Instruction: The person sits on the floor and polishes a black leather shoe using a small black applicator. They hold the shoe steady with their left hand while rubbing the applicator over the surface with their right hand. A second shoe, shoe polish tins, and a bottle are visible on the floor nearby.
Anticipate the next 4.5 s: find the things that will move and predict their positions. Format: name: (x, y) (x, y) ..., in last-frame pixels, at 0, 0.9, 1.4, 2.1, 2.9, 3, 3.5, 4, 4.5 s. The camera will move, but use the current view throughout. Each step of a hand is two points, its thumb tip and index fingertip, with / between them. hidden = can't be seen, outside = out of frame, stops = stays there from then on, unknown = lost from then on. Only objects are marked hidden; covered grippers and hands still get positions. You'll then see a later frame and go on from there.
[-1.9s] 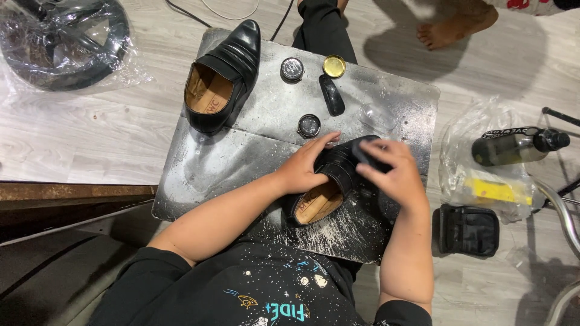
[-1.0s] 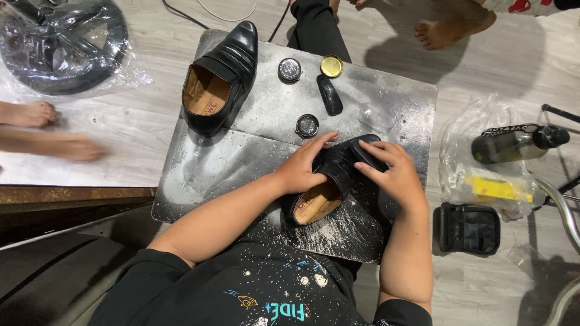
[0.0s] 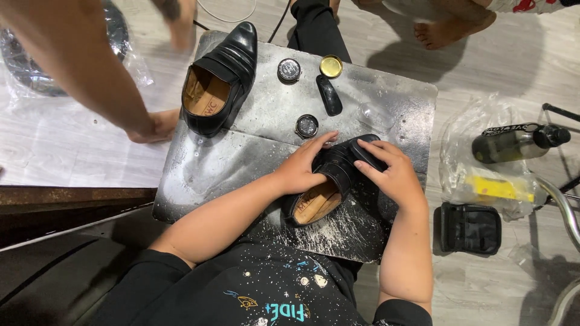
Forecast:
right hand: (354, 166)/(359, 143) (351, 180)/(353, 152) (354, 184)/(354, 158) (354, 163)/(359, 139) (350, 172)/(353, 147) (352, 168)/(356, 144) (353, 164)/(357, 142) (354, 163)/(357, 141) (358, 157)/(367, 135)

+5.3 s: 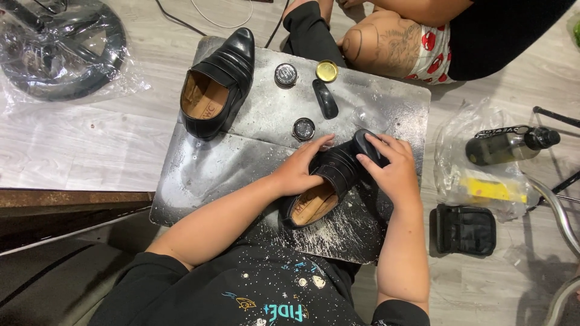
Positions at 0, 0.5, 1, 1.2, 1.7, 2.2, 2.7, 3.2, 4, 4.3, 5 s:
black oval polish applicator: (371, 148) (365, 155) (367, 155) (371, 149) (371, 152) (372, 152) (370, 152) (368, 151) (365, 154) (356, 173) (374, 147)
right hand: (358, 157)/(367, 135) (352, 166)/(357, 143) (354, 168)/(359, 145) (358, 161)/(367, 139) (359, 161)/(366, 140) (359, 161)/(366, 139) (359, 160)/(365, 138) (357, 163)/(361, 139) (353, 166)/(360, 144) (353, 189)/(352, 165) (364, 157)/(373, 138)

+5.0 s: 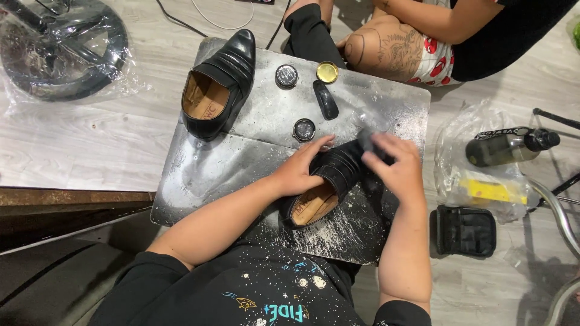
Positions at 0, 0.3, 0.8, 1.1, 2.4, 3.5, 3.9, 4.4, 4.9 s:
black oval polish applicator: (374, 147) (379, 142) (381, 143) (379, 142) (373, 145) (362, 151) (361, 151) (359, 157) (363, 156)
right hand: (364, 157)/(373, 138) (364, 155)/(376, 134) (364, 157)/(375, 136) (366, 152)/(379, 133) (362, 154)/(372, 133) (352, 160)/(357, 139) (351, 160)/(356, 139) (350, 167)/(351, 147) (354, 163)/(357, 147)

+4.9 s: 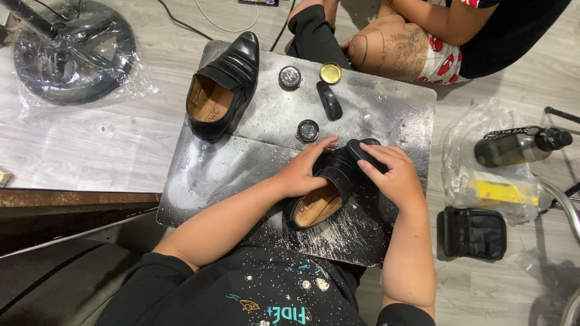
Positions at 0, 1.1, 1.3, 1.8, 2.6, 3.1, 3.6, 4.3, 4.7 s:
black oval polish applicator: (367, 157) (368, 156) (367, 156) (367, 156) (379, 149) (376, 150) stops
right hand: (358, 163)/(362, 147) (360, 162)/(361, 146) (358, 163)/(361, 147) (360, 162)/(361, 146) (369, 156)/(379, 136) (366, 158)/(374, 139) (367, 156)/(373, 137) (363, 155)/(370, 136) (361, 157)/(371, 132)

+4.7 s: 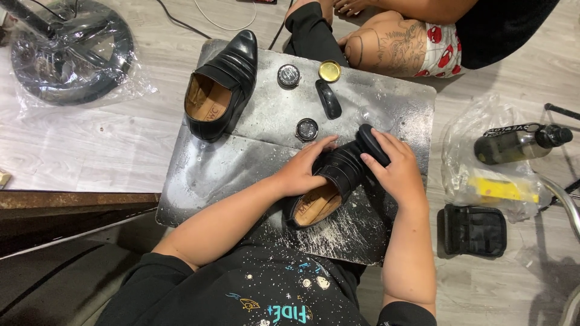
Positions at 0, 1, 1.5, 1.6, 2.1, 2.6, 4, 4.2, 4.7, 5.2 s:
black oval polish applicator: (373, 145) (367, 153) (368, 153) (368, 153) (367, 153) (365, 157) (378, 140) (371, 148) (366, 146) (373, 143)
right hand: (360, 155)/(370, 130) (359, 159)/(362, 142) (360, 158)/(361, 142) (360, 158)/(361, 142) (360, 159)/(361, 141) (358, 167)/(358, 147) (372, 146)/(379, 127) (362, 155)/(368, 133) (355, 154)/(361, 134) (362, 149)/(371, 130)

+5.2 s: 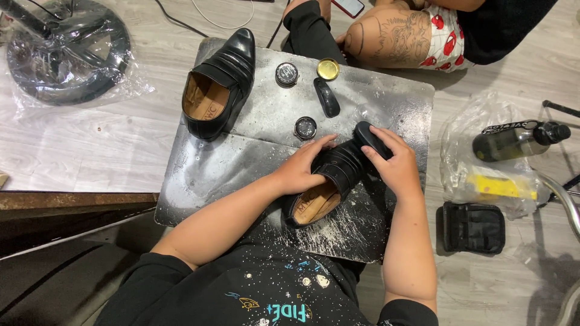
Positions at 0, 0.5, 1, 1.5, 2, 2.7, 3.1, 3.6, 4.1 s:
black oval polish applicator: (372, 141) (369, 147) (356, 156) (352, 157) (355, 161) (357, 155) (355, 170) (357, 170) (357, 163)
right hand: (362, 147)/(370, 129) (359, 154)/(369, 131) (336, 160)/(348, 141) (339, 161)/(341, 144) (334, 164)/(339, 151) (339, 159)/(343, 137) (338, 185)/(332, 159) (341, 183)/(335, 157) (339, 174)/(341, 151)

